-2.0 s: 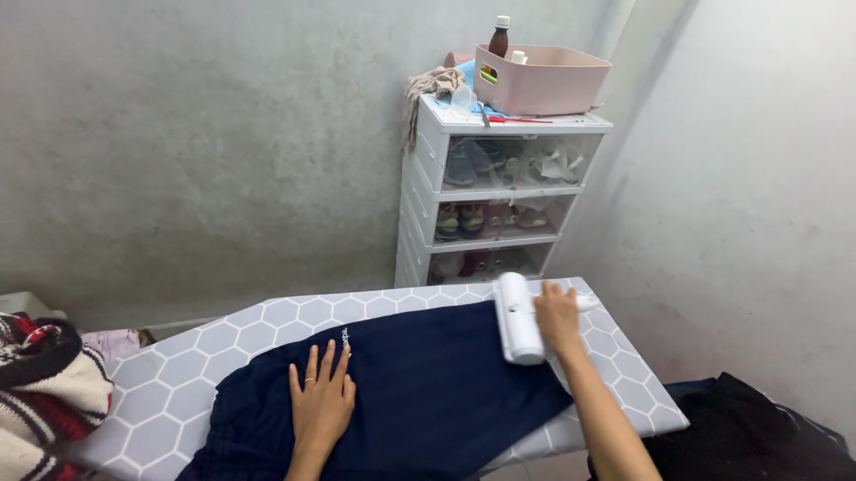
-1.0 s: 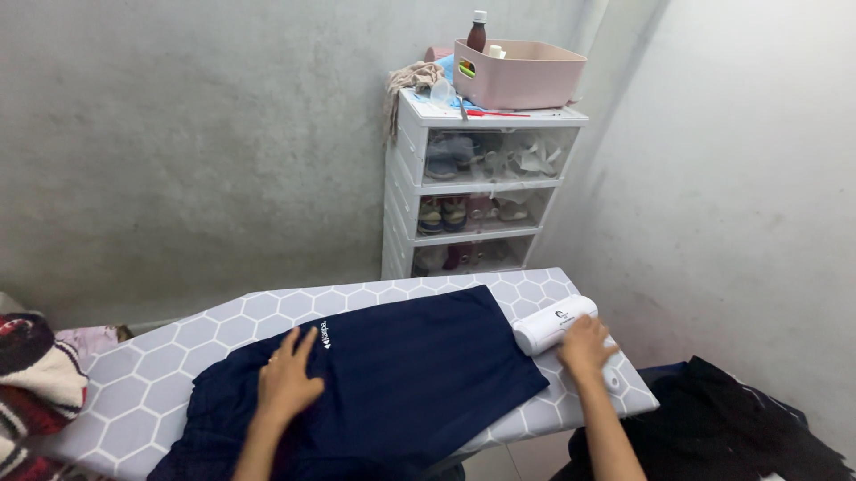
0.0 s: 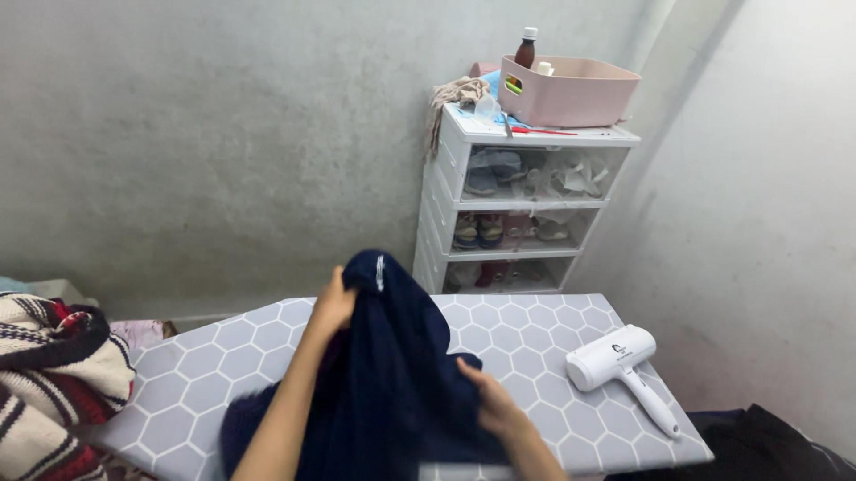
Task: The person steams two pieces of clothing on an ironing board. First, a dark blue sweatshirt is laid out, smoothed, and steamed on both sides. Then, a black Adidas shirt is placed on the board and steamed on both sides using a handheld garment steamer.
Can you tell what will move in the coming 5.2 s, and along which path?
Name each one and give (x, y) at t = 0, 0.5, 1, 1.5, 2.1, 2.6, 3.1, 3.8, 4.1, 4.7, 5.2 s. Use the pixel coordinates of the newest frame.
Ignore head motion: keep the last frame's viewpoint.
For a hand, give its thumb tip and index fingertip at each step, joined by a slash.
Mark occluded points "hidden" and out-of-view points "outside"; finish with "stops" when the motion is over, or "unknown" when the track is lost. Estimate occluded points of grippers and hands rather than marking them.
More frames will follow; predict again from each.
navy blue shorts with light side stripe: (374, 381) (353, 358) (360, 296) (379, 336) (378, 385) (390, 395) (390, 395) (390, 395) (385, 391) (370, 401) (370, 401)
white handheld steamer (T-shaped roller): (615, 363) (615, 363) (615, 363) (615, 363) (615, 363) (609, 359) (507, 310) (379, 358) (357, 389) (359, 398) (330, 396)
left hand: (358, 285)/(344, 264) (333, 246)/(328, 227) (301, 276)/(291, 250) (261, 384)/(268, 367) (256, 471)/(262, 461) (301, 408)/(291, 408) (350, 391)/(342, 363) (306, 379)/(294, 364) (250, 394)/(210, 382) (235, 422)/(200, 383) (257, 431)/(251, 386)
right hand: (462, 362)/(446, 368) (385, 450)/(386, 414) (447, 301)/(446, 297) (531, 355)/(521, 349) (558, 401)/(553, 400) (621, 386)/(634, 381) (512, 331)/(530, 331) (412, 366)/(410, 349) (383, 390)/(380, 376) (373, 383)/(367, 377) (347, 377)/(346, 376)

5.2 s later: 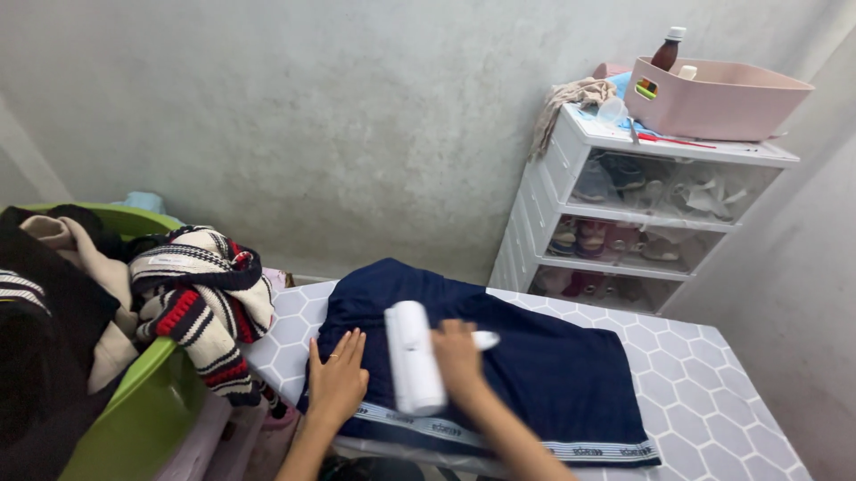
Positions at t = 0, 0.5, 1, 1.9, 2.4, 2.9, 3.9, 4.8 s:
white handheld steamer (T-shaped roller): (419, 357) (465, 342) (521, 349) (601, 390) (520, 350) (643, 363) (617, 356) (561, 379)
left hand: (361, 370)/(360, 332) (359, 367)/(358, 329) (358, 365)/(355, 329) (437, 359)/(430, 330) (467, 342)/(461, 315) (466, 344)/(460, 317) (463, 345)/(456, 317) (459, 367)/(455, 336)
right hand: (438, 343)/(437, 342) (482, 333)/(484, 333) (537, 342)/(536, 341) (621, 385)/(620, 386) (542, 337)/(543, 338) (657, 353)/(658, 354) (641, 353)/(640, 353) (593, 372)/(590, 376)

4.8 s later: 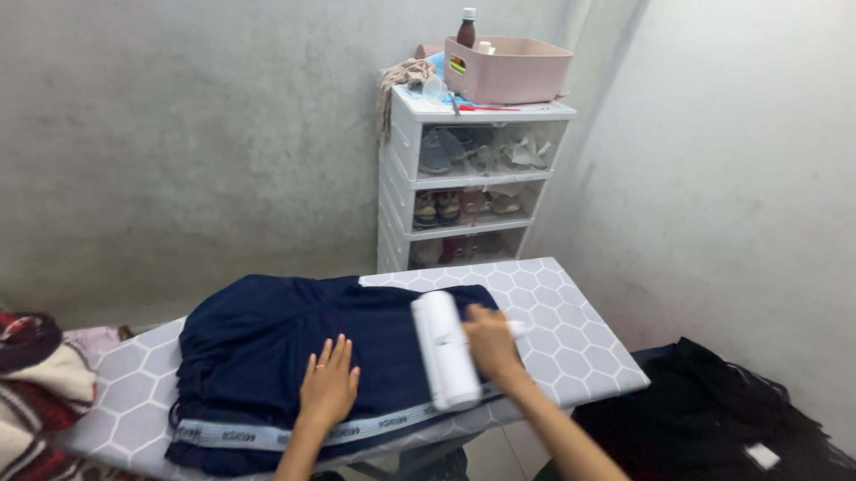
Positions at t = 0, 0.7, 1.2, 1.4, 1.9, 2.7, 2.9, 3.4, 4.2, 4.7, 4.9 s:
navy blue shorts with light side stripe: (345, 367) (345, 367) (345, 367) (345, 367) (345, 367) (345, 367) (345, 367) (352, 366) (225, 396) (210, 378) (208, 372)
white handheld steamer (T-shaped roller): (449, 349) (515, 352) (244, 399) (328, 369) (318, 346) (485, 322) (407, 367) (548, 329) (545, 320) stops
left hand: (354, 369)/(344, 341) (319, 393)/(310, 370) (217, 415)/(207, 387) (210, 424)/(205, 390) (251, 375)/(235, 353) (304, 376)/(291, 346) (362, 359)/(347, 334) (336, 346)/(334, 342) (319, 390)/(298, 365) (297, 372)/(287, 365) (267, 363)/(271, 372)
right hand: (473, 334)/(472, 338) (529, 342)/(530, 345) (280, 369)/(287, 371) (351, 343)/(355, 344) (347, 330)/(350, 332) (504, 314)/(504, 315) (433, 347)/(437, 351) (565, 340)/(567, 329) (386, 322)/(394, 300) (345, 290)/(363, 276) (344, 284)/(353, 271)

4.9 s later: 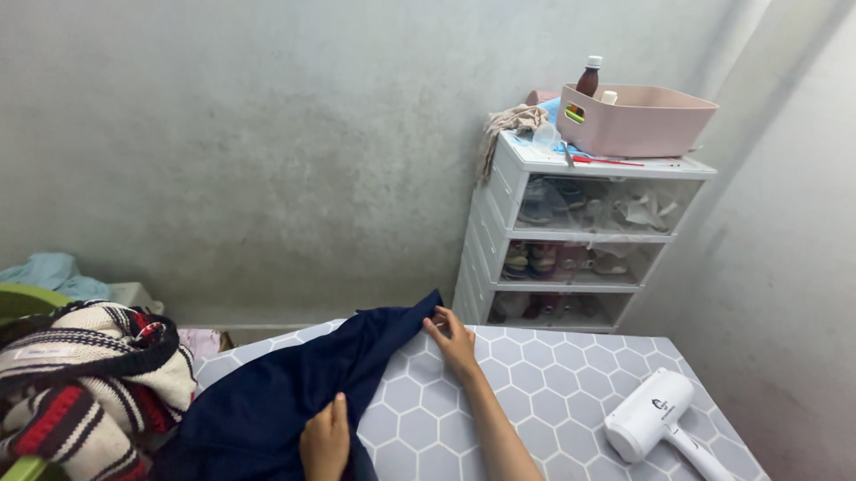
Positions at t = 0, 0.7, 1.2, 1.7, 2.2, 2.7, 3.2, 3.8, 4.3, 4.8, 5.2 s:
navy blue shorts with light side stripe: (288, 401) (317, 410) (335, 427) (415, 439) (419, 449) (434, 414) (430, 406) (411, 418) (433, 427) (420, 449) (424, 438)
left hand: (340, 396)/(342, 404) (387, 453)/(375, 404) (370, 452)/(389, 418) (396, 436)/(403, 417) (335, 429)/(302, 403) (344, 355)/(326, 344) (334, 335)/(333, 329) (446, 396)/(441, 364) (449, 397)/(443, 365) (400, 398)/(396, 374) (289, 405)/(275, 395)
right hand: (424, 324)/(434, 310) (504, 327)/(507, 336) (513, 403)/(536, 409) (585, 388)/(600, 393) (540, 385)/(570, 386) (598, 344)/(598, 331) (553, 349)/(548, 326) (588, 438)/(603, 438) (625, 462)/(638, 459) (440, 391)/(449, 359) (504, 375)/(500, 351)

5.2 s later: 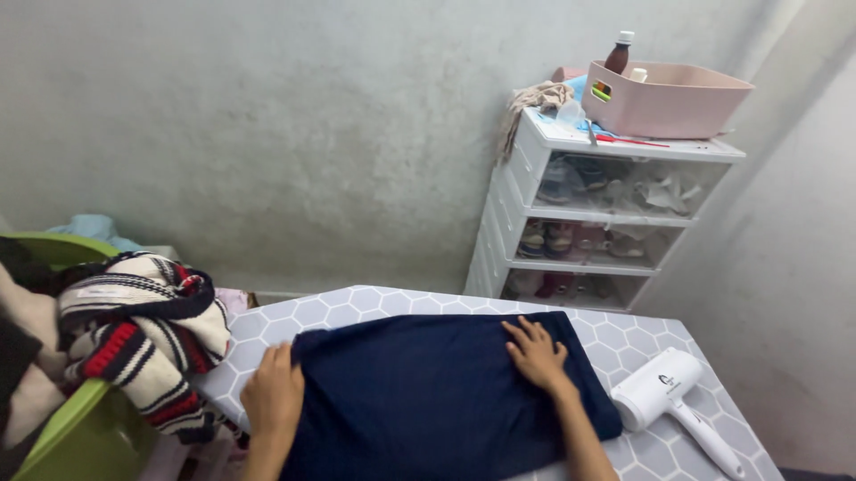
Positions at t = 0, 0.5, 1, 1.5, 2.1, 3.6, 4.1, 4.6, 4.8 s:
navy blue shorts with light side stripe: (428, 398) (418, 376) (414, 396) stops
white handheld steamer (T-shaped roller): (661, 393) (661, 393) (661, 393) (661, 393) (633, 356) (393, 370) (459, 356) (395, 368) (498, 373)
left hand: (302, 362)/(289, 352) (297, 301)/(284, 297) (407, 371)/(404, 337) (388, 364)/(383, 335) (380, 360)/(374, 331) (337, 349)/(330, 322) (294, 354)/(300, 333) (294, 359)/(302, 334) (303, 358)/(308, 332)
right hand: (507, 348)/(504, 325) (518, 342)/(524, 317) (517, 350)/(525, 321) (587, 420)/(615, 425) (647, 381)/(653, 366) (413, 350)/(412, 350) (477, 345)/(478, 346) (413, 353)/(415, 355) (510, 363)/(509, 362)

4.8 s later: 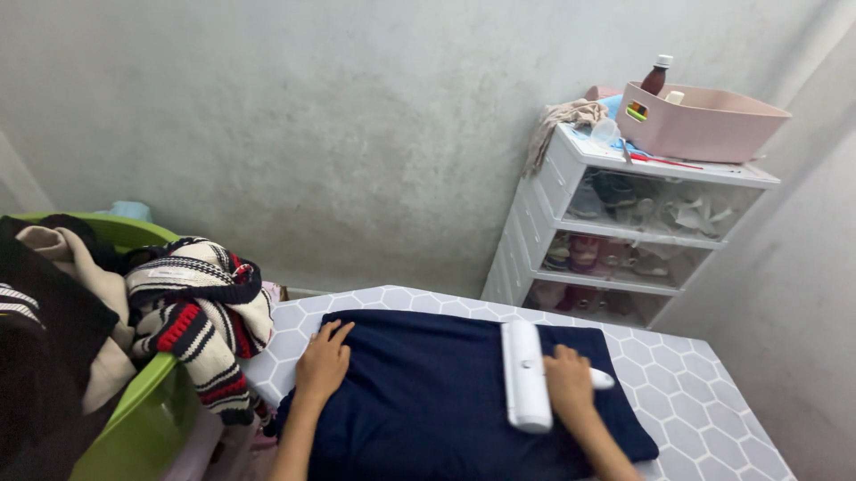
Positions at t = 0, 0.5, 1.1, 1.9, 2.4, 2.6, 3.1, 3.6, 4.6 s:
white handheld steamer (T-shaped roller): (530, 375) (389, 355) (539, 349) (609, 373) (565, 412) (649, 408) (441, 363) (588, 352) (501, 359)
left hand: (345, 347)/(350, 323) (353, 343)/(348, 336) (370, 343)/(363, 335) (403, 357)/(377, 329) (416, 353)/(385, 324) stops
right hand: (542, 366)/(541, 365) (416, 338)/(417, 339) (560, 342)/(559, 341) (633, 367)/(630, 367) (586, 402)/(586, 401) (672, 405)/(667, 401) (467, 344)/(468, 347) (610, 341)/(610, 343) (530, 344)/(529, 345)

